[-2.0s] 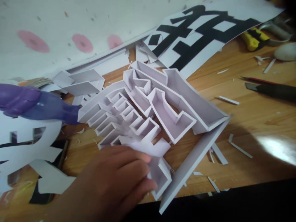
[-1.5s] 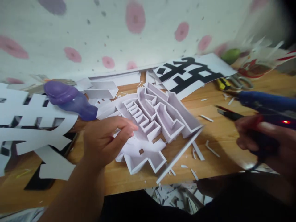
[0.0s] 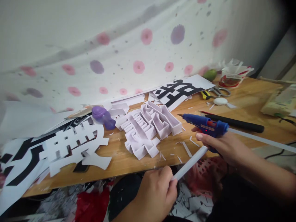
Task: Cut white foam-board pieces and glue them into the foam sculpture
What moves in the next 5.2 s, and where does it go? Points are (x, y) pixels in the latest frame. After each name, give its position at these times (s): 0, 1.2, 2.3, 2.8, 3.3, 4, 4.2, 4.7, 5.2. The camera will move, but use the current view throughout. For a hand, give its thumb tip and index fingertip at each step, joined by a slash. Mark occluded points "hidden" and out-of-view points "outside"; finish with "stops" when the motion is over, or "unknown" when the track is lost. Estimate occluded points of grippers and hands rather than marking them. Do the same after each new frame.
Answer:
blue hot glue gun: (208, 126) (212, 123) (207, 144) stops
long white foam-board strip: (190, 164) (178, 158) (153, 122) (162, 120) (166, 125) (164, 125) (165, 126) (161, 122) (162, 123)
black utility knife: (236, 123) (236, 123) (236, 123) (215, 117) (220, 110) (178, 130) (179, 129) (178, 127) (169, 133)
left hand: (170, 180)/(171, 185) (165, 166)/(165, 169) (147, 126)/(143, 127) (159, 122)/(156, 124) (160, 124)/(160, 126) (161, 124)/(161, 125) (161, 126)/(160, 127) (150, 128)/(147, 134) (151, 131)/(148, 137)
right hand: (196, 135)/(193, 131) (197, 130)/(197, 127) (217, 120)/(220, 116) (220, 120)/(219, 117) (225, 112)/(225, 111) (174, 112)/(169, 123) (172, 114)/(169, 126) (175, 126)/(172, 122) (171, 140)/(169, 130)

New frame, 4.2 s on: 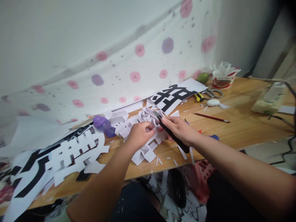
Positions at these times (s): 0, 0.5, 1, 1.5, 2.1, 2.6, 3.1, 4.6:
long white foam-board strip: (160, 131) (155, 128) (156, 128) (159, 124) (141, 134) (171, 168) (167, 145) (187, 123)
black utility knife: (173, 133) (168, 138) (146, 157) (140, 162) hidden hidden hidden hidden
left hand: (154, 131)/(154, 132) (144, 133)/(142, 139) (146, 136)/(143, 142) (142, 136)/(144, 140) (112, 149)/(113, 158) (136, 198)/(143, 191) (137, 161)/(137, 159) (135, 164)/(137, 169)
right hand: (161, 119)/(161, 130) (166, 131)/(163, 127) (165, 144)/(162, 135) (165, 147)/(161, 136) (181, 142)/(181, 129) (182, 150)/(189, 152) (191, 128)/(195, 126) (212, 100)/(218, 109)

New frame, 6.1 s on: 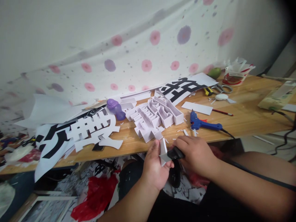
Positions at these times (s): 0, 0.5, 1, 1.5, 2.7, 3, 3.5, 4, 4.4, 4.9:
black utility knife: (176, 153) (176, 155) (175, 150) (176, 155) (174, 150) (177, 144) (173, 159) (174, 161) (174, 159) (173, 154)
small white foam-board piece: (163, 152) (162, 153) (164, 158) (159, 158) (161, 162) (149, 163) (157, 161) (161, 162) (162, 165) (162, 165)
left hand: (158, 138)/(161, 144) (156, 139)/(157, 147) (158, 142)/(159, 150) (152, 142)/(156, 151) (156, 147)/(158, 156) (152, 148)/(155, 160) (152, 144)/(159, 157) (155, 145)/(157, 154) (155, 147)/(158, 157) (156, 147)/(159, 157)
right hand: (177, 149)/(177, 149) (178, 151)/(178, 150) (176, 149)/(177, 147) (179, 154)/(176, 151) (177, 148)/(176, 146) (178, 146)/(178, 144) (177, 157)/(175, 154) (178, 157)/(176, 157) (178, 156)/(177, 154) (179, 153)/(176, 151)

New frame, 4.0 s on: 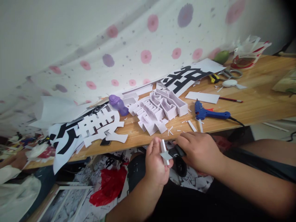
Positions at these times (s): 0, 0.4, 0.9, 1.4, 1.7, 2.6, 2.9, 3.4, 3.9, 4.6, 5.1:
black utility knife: (179, 151) (179, 149) (178, 144) (181, 135) (183, 137) (189, 132) (189, 132) (183, 151) (182, 148) (176, 150) (176, 163)
small white foam-board piece: (165, 152) (166, 155) (167, 156) (167, 158) (160, 154) (175, 151) (175, 152) (166, 146) (168, 151) (166, 164) (160, 169)
left hand: (158, 136)/(161, 145) (158, 139)/(162, 148) (159, 138)/(163, 148) (162, 140)/(167, 153) (161, 140)/(168, 151) (168, 140)/(172, 148) (175, 144)/(175, 146) (162, 136)/(165, 147) (163, 141)/(167, 152) (163, 155)/(165, 168) (156, 160)/(157, 169)
right hand: (182, 147)/(181, 147) (183, 146)/(182, 145) (184, 144)/(181, 142) (184, 138)/(185, 135) (173, 142)/(174, 144) (176, 141)/(179, 142) (176, 140)/(179, 139) (182, 147)/(182, 147) (184, 146)/(181, 144) (177, 150)/(174, 147) (174, 164)/(174, 164)

